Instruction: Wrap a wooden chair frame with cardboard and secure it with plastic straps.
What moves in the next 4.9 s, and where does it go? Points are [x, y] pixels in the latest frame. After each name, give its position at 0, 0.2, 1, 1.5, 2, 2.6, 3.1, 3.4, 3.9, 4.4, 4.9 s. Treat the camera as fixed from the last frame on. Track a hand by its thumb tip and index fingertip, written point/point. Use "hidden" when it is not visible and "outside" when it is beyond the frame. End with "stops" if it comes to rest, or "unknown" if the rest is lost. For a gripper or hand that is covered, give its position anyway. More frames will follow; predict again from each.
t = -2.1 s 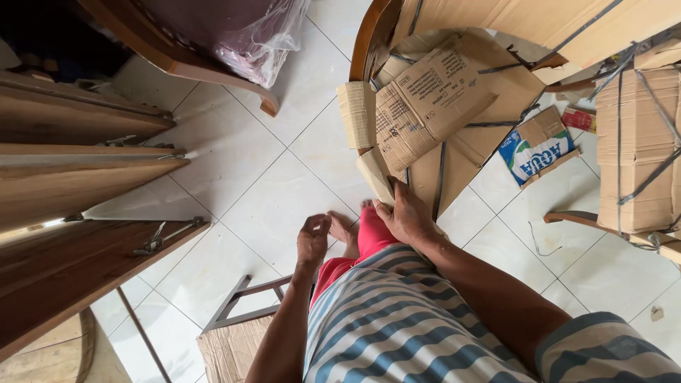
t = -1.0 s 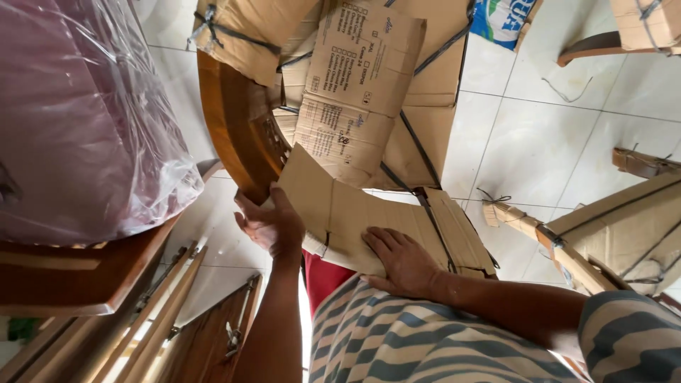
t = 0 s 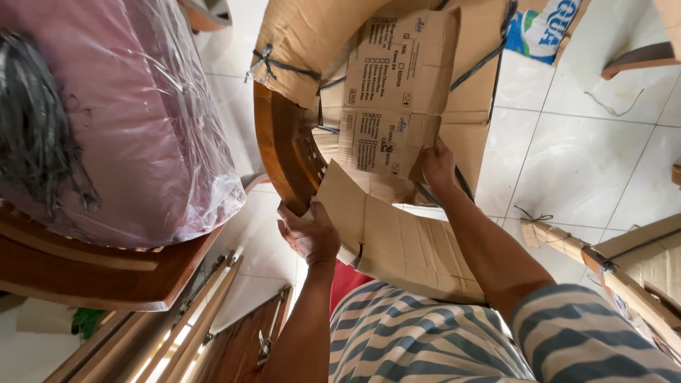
printed brown cardboard sheet: [396, 96] [397, 104] [332, 149] [283, 130] [288, 145] [301, 132] [290, 135] [288, 140] [285, 141] [291, 145] [290, 151]
left hand: [316, 201]/[291, 202] [314, 201]/[290, 201] [316, 287]/[287, 235] [265, 255]/[269, 239] [302, 273]/[263, 252] [319, 223]/[288, 189] [325, 233]/[309, 203] [335, 246]/[292, 215] [340, 250]/[287, 225] [330, 236]/[314, 225] [334, 244]/[286, 235]
right hand: [427, 148]/[420, 151] [442, 144]/[433, 136] [285, 276]/[280, 236] [308, 262]/[312, 218] [313, 260]/[322, 223] [333, 234]/[330, 210] [285, 220]/[308, 164] [270, 218]/[303, 164] [307, 220]/[316, 189] [361, 243]/[355, 225] [363, 241]/[364, 217]

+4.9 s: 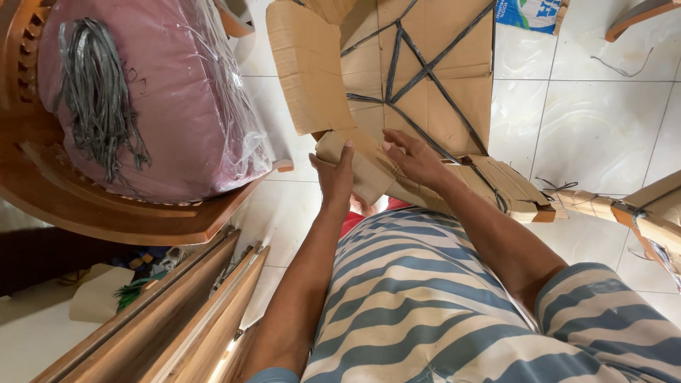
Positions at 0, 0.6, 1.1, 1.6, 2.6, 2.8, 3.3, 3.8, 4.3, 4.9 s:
printed brown cardboard sheet: [313, 81] [326, 86] [309, 91] [317, 73] [320, 69] [315, 64] [301, 60] [282, 57] [299, 71] [294, 67]
left hand: [355, 137]/[313, 151] [330, 170]/[311, 171] [308, 151]/[292, 144] [331, 101]/[289, 71] [321, 104]/[299, 96] [316, 103]/[293, 95] [317, 95]/[298, 96] [285, 86]/[279, 89] [245, 142]/[251, 138] [114, 106]/[110, 103]
right hand: [381, 146]/[381, 132] [360, 165]/[356, 149] [357, 165]/[355, 157] [358, 182]/[355, 160] [357, 168]/[354, 133] [329, 146]/[333, 101] [310, 130]/[316, 99] [303, 133]/[317, 112] [297, 124]/[320, 109] [290, 124]/[315, 108]

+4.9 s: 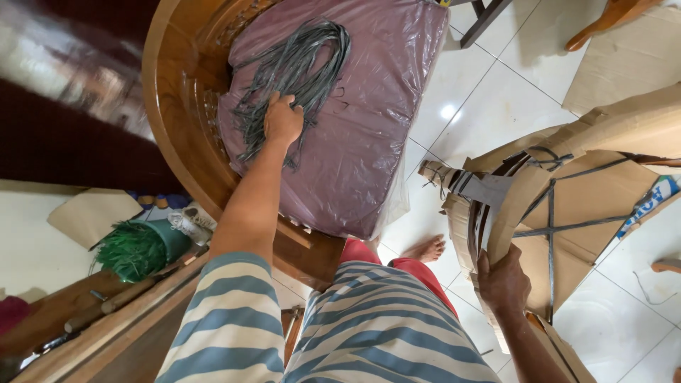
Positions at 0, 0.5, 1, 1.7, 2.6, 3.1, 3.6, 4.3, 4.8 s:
printed brown cardboard sheet: [515, 213] [513, 211] [515, 207] [528, 213] [604, 229] [567, 216] [524, 197] [502, 190] [503, 210]
gray plastic strap: hidden [277, 94] [366, 131] [398, 156] [478, 209] [493, 216] [487, 204] [447, 183] [441, 201]
left hand: [298, 106]/[291, 97] [278, 92]/[278, 80] [362, 191]/[366, 192] [468, 188]/[472, 186] [523, 236]/[522, 231] [527, 240]/[530, 237] [526, 240]/[527, 236] [518, 236]/[521, 228] [460, 216]/[462, 206]
right hand: [480, 253]/[505, 251] [481, 252]/[505, 250] [479, 249]/[502, 246] [485, 252]/[505, 245] [541, 263]/[553, 240] [530, 241]/[514, 226] [512, 213]/[492, 211] [499, 196]/[473, 206] [457, 198]/[444, 204]

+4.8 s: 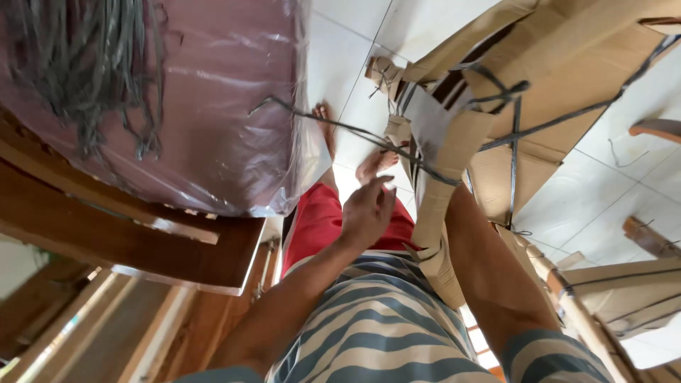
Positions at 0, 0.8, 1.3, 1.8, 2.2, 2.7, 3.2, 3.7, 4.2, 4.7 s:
printed brown cardboard sheet: [452, 160] [461, 173] [457, 161] [600, 355] outside [592, 380] outside stops
gray plastic strap: [383, 144] [403, 171] [409, 166] [425, 164] [449, 202] [445, 202] [472, 208] [477, 227] [488, 220] [475, 207]
left hand: [392, 192]/[394, 177] [398, 139]/[398, 144] [383, 144]/[387, 150] [384, 157]/[394, 162] [421, 190]/[429, 187] [467, 207]/[467, 208] [485, 208]/[484, 207] [473, 229]/[491, 210] [480, 222]/[470, 228] [478, 215]/[469, 217]
right hand: [401, 138]/[387, 145] [412, 154]/[401, 159] [445, 148]/[429, 148] [485, 176]/[455, 163] [499, 205]/[484, 168] [463, 209]/[469, 184] [473, 219]/[481, 194] [494, 250]/[492, 239] [526, 220]/[523, 188] [481, 209]/[481, 192]

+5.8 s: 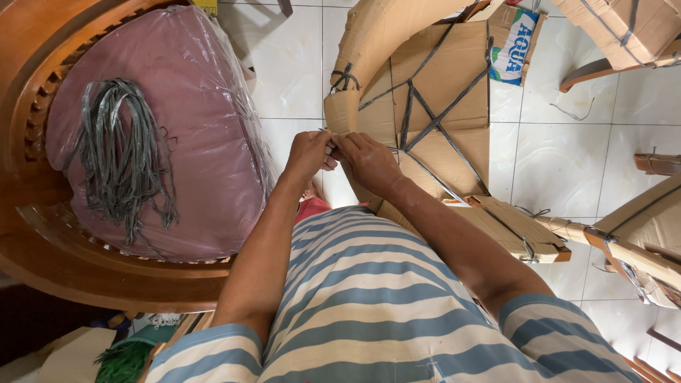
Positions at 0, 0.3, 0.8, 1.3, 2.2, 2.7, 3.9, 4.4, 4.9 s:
gray plastic strap: [332, 143] [333, 148] [339, 141] [338, 139] [347, 139] [350, 137] [350, 126] [347, 132] [344, 135]
left hand: [331, 134]/[337, 145] [331, 142]/[335, 152] [338, 141]/[340, 141] [336, 143]/[337, 139] [318, 144]/[320, 148] [318, 139]/[319, 143] [351, 135]/[352, 135] [349, 131]/[350, 135] [339, 130]/[346, 134]
right hand: [341, 157]/[337, 143] [343, 157]/[345, 155] [342, 143]/[346, 149] [341, 137]/[345, 141] [370, 126]/[379, 135] [380, 127]/[379, 140] [359, 127]/[350, 119] [360, 135]/[358, 135] [345, 137]/[348, 138]

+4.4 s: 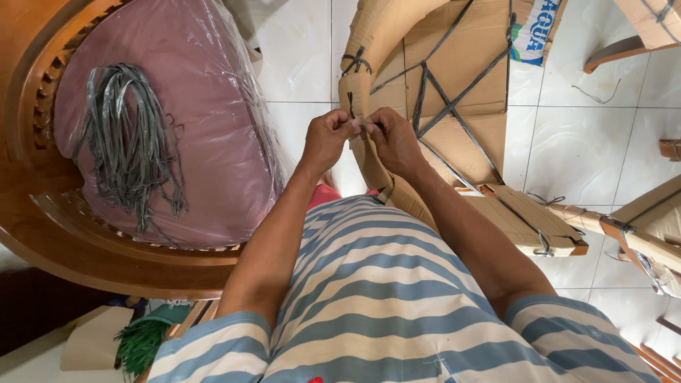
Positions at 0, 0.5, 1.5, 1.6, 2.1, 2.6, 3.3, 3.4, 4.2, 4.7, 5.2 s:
left hand: [358, 120]/[359, 125] [347, 119]/[355, 124] [350, 132]/[345, 110] [350, 132]/[345, 110] [351, 131]/[345, 109] [347, 133]/[342, 111] [341, 132]/[337, 114] [342, 133]/[337, 115] [351, 132]/[352, 124] [348, 129]/[349, 127] [340, 136]/[340, 135]
right hand: [369, 124]/[368, 124] [354, 127]/[357, 128] [359, 120]/[359, 118] [358, 120]/[355, 118] [359, 122]/[353, 119] [359, 128]/[352, 123] [356, 131]/[355, 128] [355, 130]/[356, 127] [357, 123]/[356, 127] [356, 122]/[356, 126] [371, 119]/[373, 127]

